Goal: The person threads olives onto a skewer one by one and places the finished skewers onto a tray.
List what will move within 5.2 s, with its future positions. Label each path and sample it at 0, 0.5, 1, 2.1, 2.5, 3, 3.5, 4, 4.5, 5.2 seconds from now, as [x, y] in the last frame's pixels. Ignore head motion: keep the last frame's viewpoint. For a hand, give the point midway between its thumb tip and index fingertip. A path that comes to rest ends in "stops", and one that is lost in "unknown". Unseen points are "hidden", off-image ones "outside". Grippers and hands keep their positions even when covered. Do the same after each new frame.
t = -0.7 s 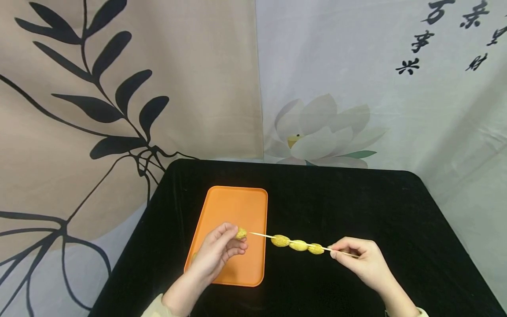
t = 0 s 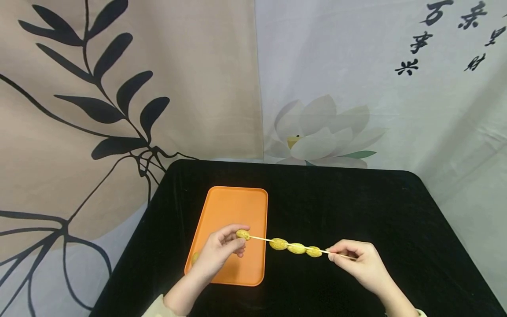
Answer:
wooden skewer with green olives: [296, 248] [295, 252] [297, 254] [295, 256] [295, 257] [294, 253] [299, 241] [305, 235] [308, 241] [305, 249]
green olive: [243, 235] [245, 241] [252, 245] [258, 247] [261, 248] [261, 244] [270, 229] [274, 220] [274, 226] [268, 237]
green olive: [195, 258] [195, 258] [195, 258] [195, 258] [195, 258] [195, 258] [196, 258] [225, 238] [240, 241] [237, 236]
left hand: [243, 233] [245, 241] [251, 245] [258, 249] [261, 249] [260, 244] [195, 257] [223, 238] [240, 243] [235, 236]
right hand: [324, 254] [322, 255] [324, 257] [322, 259] [321, 260] [321, 257] [321, 252] [329, 246] [335, 252] [333, 257]

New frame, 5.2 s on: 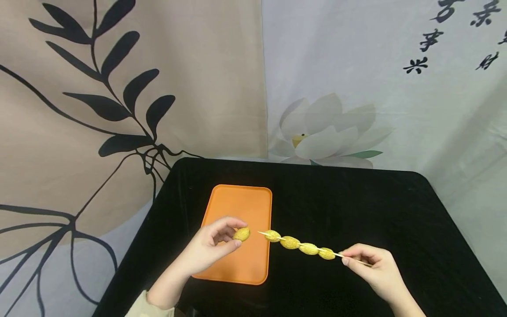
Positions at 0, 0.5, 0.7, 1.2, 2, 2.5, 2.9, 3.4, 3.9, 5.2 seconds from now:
wooden skewer with green olives: [309, 249] [303, 251] [301, 250] [296, 249] [288, 250] [289, 246] [302, 224] [285, 220] [254, 226] [244, 227]
green olive: [273, 236] [266, 239] [264, 239] [261, 237] [256, 231] [258, 230] [278, 200] [270, 194] [243, 206] [231, 211]
green olive: [242, 234] [241, 232] [242, 233] [242, 233] [243, 231] [246, 230] [272, 189] [269, 183] [241, 196] [228, 203]
left hand: [239, 234] [239, 231] [239, 228] [238, 228] [239, 224] [240, 222] [229, 220] [259, 260] [256, 262] [189, 256]
right hand: [338, 257] [332, 258] [330, 257] [325, 258] [315, 267] [315, 261] [319, 245] [295, 244] [261, 245] [253, 244]

